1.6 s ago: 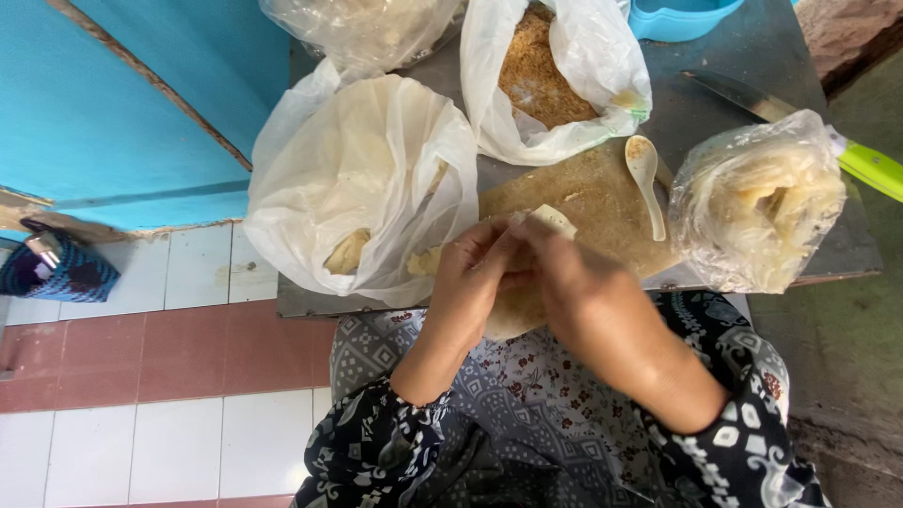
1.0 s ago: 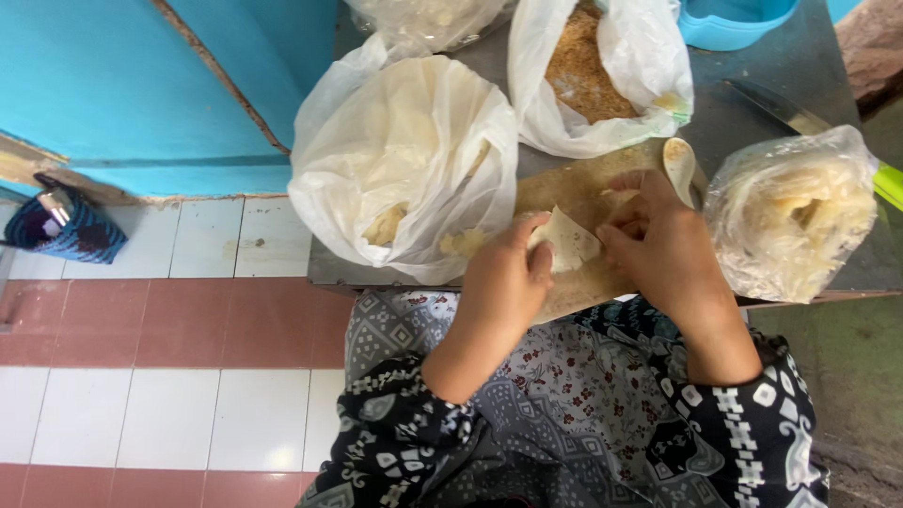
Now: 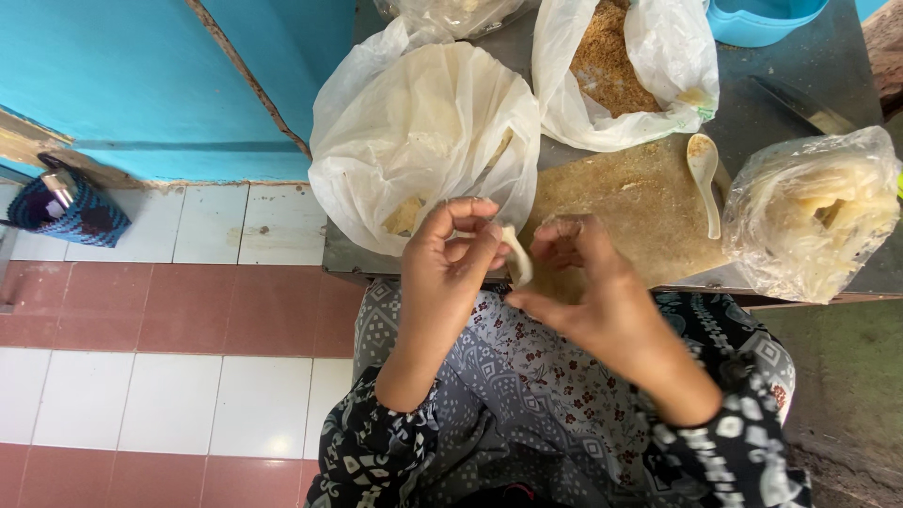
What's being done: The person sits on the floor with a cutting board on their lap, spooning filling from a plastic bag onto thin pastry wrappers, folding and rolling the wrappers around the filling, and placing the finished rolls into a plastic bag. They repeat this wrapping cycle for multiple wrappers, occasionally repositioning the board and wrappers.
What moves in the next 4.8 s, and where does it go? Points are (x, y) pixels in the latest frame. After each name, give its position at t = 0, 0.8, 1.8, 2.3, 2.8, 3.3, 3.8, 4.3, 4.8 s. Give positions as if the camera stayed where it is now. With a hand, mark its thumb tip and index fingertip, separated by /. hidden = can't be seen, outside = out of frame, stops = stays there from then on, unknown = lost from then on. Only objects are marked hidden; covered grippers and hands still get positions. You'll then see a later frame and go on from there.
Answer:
thin pale pastry wrapper: (516, 254) (610, 278) (583, 255) (583, 255) (583, 255) (599, 241) stops
small torn pastry scrap: (488, 232) (488, 232) (488, 232) (491, 222) (579, 240) (608, 249) (599, 250) stops
left hand: (494, 232)/(494, 213) (604, 280)/(612, 227) (547, 334)/(538, 304) (439, 233)/(432, 210) (565, 233)/(570, 210) (569, 275)/(596, 252) (619, 333)/(607, 262) (611, 337)/(602, 264) (599, 341)/(593, 262)
right hand: (517, 295)/(545, 237) (643, 243)/(625, 243) (622, 247)/(620, 224) (490, 202)/(490, 164) (599, 230)/(600, 173) (636, 280)/(639, 255) (846, 236)/(831, 213) (878, 253)/(844, 248) (664, 245)/(620, 221)

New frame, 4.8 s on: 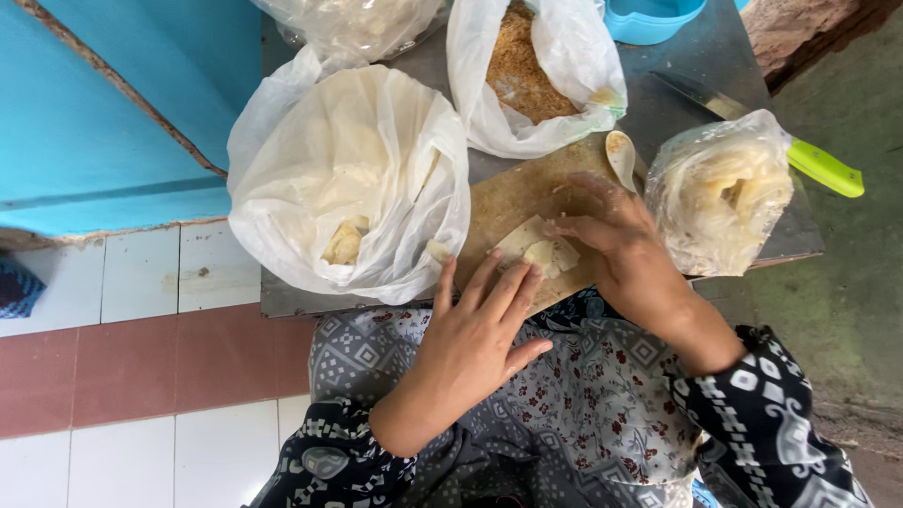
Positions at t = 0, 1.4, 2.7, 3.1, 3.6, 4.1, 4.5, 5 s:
white plastic soup spoon: (622, 159) (622, 159) (631, 128) (529, 59) (537, 73) (571, 102) (576, 232) (572, 252)
left hand: (550, 346)/(533, 271) (559, 344)/(545, 266) (547, 269)/(535, 264) (542, 260)/(535, 247) (527, 259)/(507, 241) (536, 257)/(530, 234) (524, 256)/(505, 251) (519, 252)/(508, 257)
right hand: (596, 244)/(552, 227) (815, 264)/(773, 239) (658, 125)/(684, 99) (569, 42)/outside (587, 62)/(605, 22) (637, 100)/(664, 65) (660, 243)/(679, 205) (620, 297)/(616, 263)

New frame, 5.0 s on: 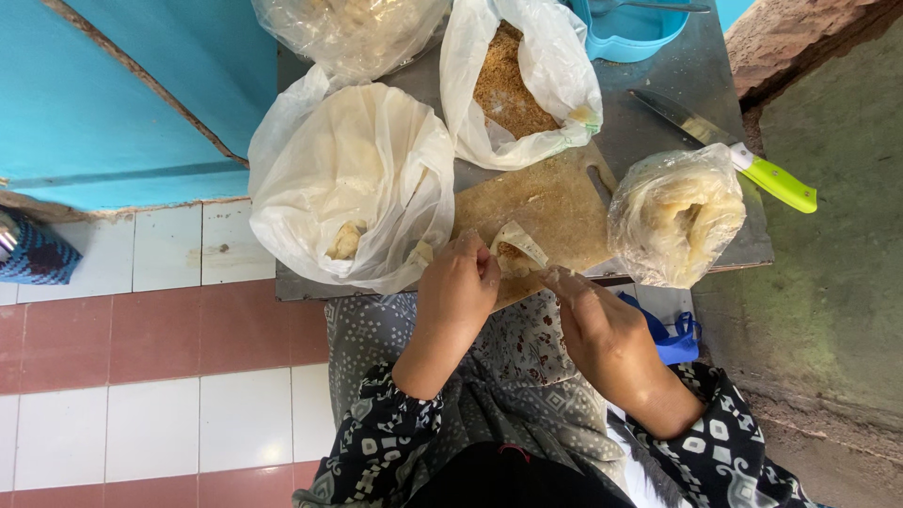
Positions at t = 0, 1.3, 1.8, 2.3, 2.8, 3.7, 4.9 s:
thin pale pastry wrapper: (516, 250) (511, 247) (505, 247) (509, 239) (513, 238) (510, 233) (512, 221)
white plastic soup spoon: (533, 260) (500, 99) stops
left hand: (491, 257)/(480, 261) (503, 258)/(492, 238) (499, 260)/(495, 234) (500, 269)/(502, 255) (510, 259)/(506, 252) (504, 241)/(492, 240) (497, 237)/(509, 197)
right hand: (565, 301)/(559, 274) (536, 245)/(548, 191) (513, 251)/(524, 195) (538, 286)/(516, 252) (523, 253)/(553, 238) (520, 246)/(540, 209) (514, 242)/(523, 209)

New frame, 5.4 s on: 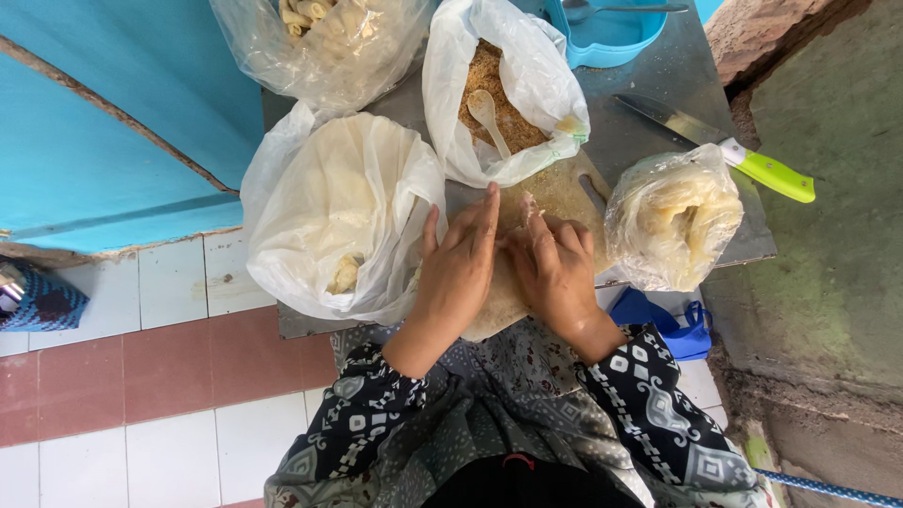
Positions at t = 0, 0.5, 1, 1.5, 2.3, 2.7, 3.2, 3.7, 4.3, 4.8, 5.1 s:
thin pale pastry wrapper: hidden hidden hidden (316, 242) (475, 285) (514, 267) (489, 300) (500, 305) (537, 242) (531, 252) (520, 270)
left hand: (488, 247)/(491, 189) (337, 275)/(291, 239) (267, 250)/(246, 220) (189, 248)/(125, 237) (469, 304)/(467, 262) (469, 270)/(471, 267) (465, 296)/(480, 284) (488, 302)/(489, 299) (479, 240)/(478, 223) (529, 283)/(518, 266) (494, 293)/(493, 284)
right hand: (514, 246)/(525, 201) (441, 202)/(451, 140) (312, 19)/(287, 6) (338, 249)/(318, 211) (505, 265)/(520, 213) (514, 287)/(540, 258) (502, 314)/(528, 268) (534, 284)/(526, 244) (526, 287)/(510, 253) (564, 239)/(587, 191) (554, 274)/(572, 215)

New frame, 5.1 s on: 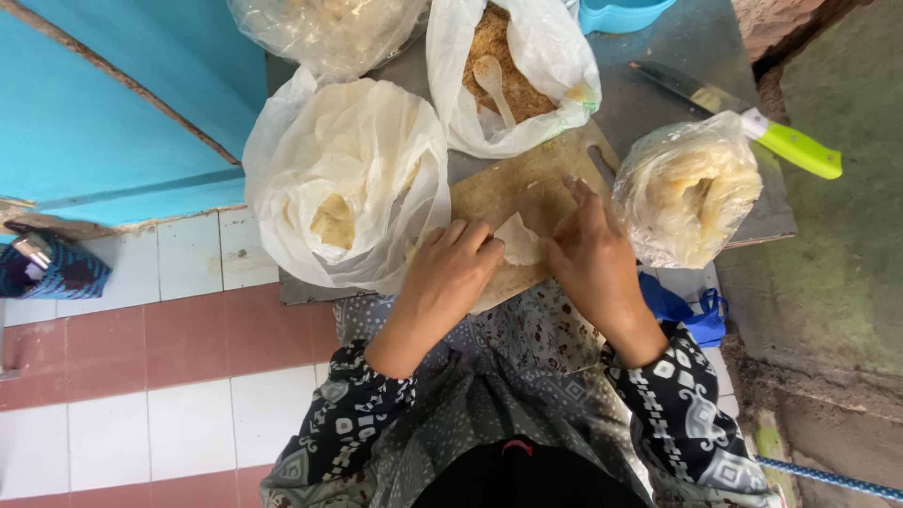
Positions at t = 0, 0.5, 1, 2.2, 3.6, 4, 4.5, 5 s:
thin pale pastry wrapper: (519, 241) (507, 244) (505, 245) (494, 234) (503, 264) (497, 267) (489, 275) (494, 253)
left hand: (491, 264)/(490, 254) (482, 287)/(488, 262) (473, 247)/(462, 227) (464, 239)/(452, 236) (480, 268)/(469, 253) (475, 268)/(467, 252) (481, 297)/(473, 275) (490, 227)/(481, 232)
right hand: (554, 246)/(574, 184) (539, 233)/(538, 189) (697, 214)/(679, 191) (556, 246)/(516, 207) (576, 283)/(519, 247) (531, 273)/(541, 246) (513, 270)/(524, 207) (515, 245)/(543, 164)

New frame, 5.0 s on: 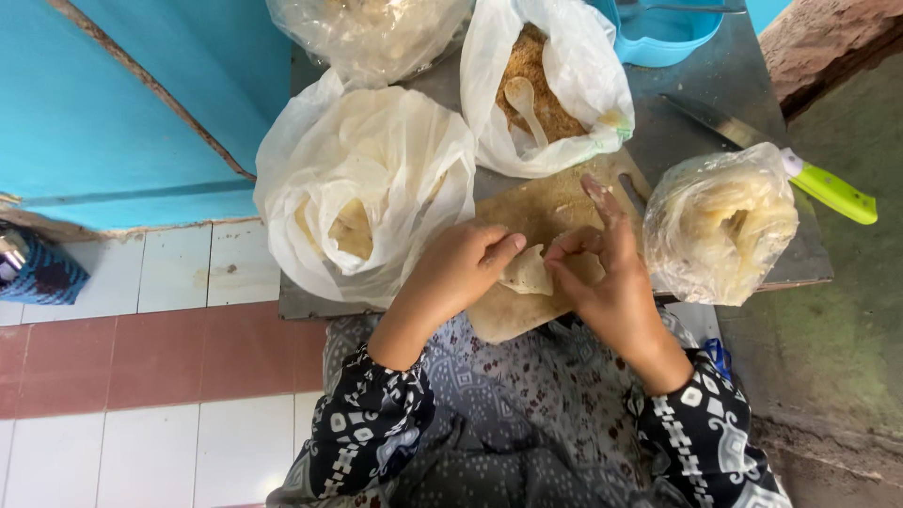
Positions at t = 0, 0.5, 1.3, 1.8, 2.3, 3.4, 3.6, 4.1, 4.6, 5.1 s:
thin pale pastry wrapper: (528, 271) (536, 297) (523, 275) (523, 285) (525, 289) (536, 258) (548, 264) (540, 269) (529, 268) (535, 264)
left hand: (523, 244)/(511, 250) (539, 292)/(542, 257) (530, 288)/(514, 239) (521, 278)/(509, 235) (522, 283)/(512, 240) (527, 251)/(524, 230) (527, 263)/(525, 256) (516, 288)/(525, 267) (499, 295)/(509, 272) (501, 264)/(492, 257)
right hand: (551, 264)/(592, 176) (574, 286)/(625, 194) (543, 285)/(609, 189) (542, 288)/(580, 191) (548, 290)/(573, 196) (551, 244)/(598, 156) (570, 246)/(618, 169) (578, 284)/(541, 239) (584, 278)/(532, 240) (564, 130)/(575, 80)

